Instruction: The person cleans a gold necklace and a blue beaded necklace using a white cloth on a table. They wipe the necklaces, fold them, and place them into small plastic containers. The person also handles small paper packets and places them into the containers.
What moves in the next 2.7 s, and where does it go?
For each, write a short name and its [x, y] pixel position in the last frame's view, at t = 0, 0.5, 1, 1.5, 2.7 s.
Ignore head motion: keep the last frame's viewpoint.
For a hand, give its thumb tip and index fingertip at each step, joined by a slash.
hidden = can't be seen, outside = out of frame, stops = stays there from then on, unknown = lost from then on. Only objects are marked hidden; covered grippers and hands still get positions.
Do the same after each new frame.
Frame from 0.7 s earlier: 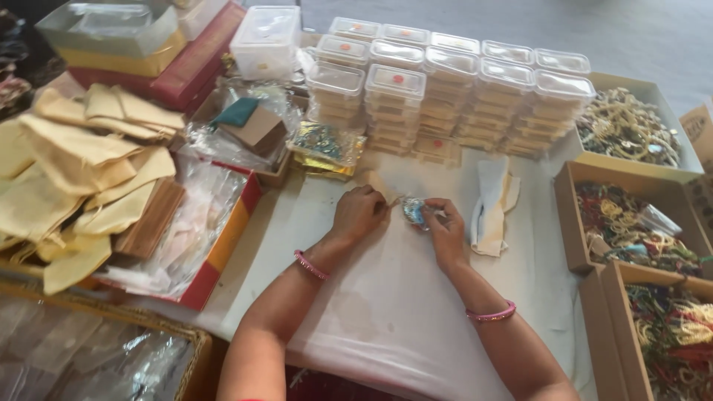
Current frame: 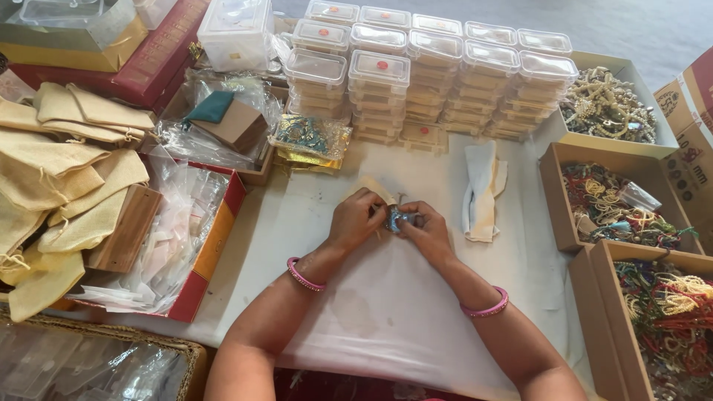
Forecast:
small clear packet with blue beaded necklace: [396, 219] [397, 221] [386, 211] [385, 215] [384, 208]
small beige cloth pouch: [372, 190] [369, 189] [376, 190] [380, 196] [387, 183]
left hand: [385, 208]/[382, 206] [384, 212]/[384, 201] [377, 214]/[378, 191] [375, 215]/[383, 187] [376, 205]/[377, 195]
right hand: [400, 222]/[399, 210] [392, 237]/[402, 216] [386, 230]/[385, 220] [390, 226]/[389, 212] [387, 213]/[388, 202]

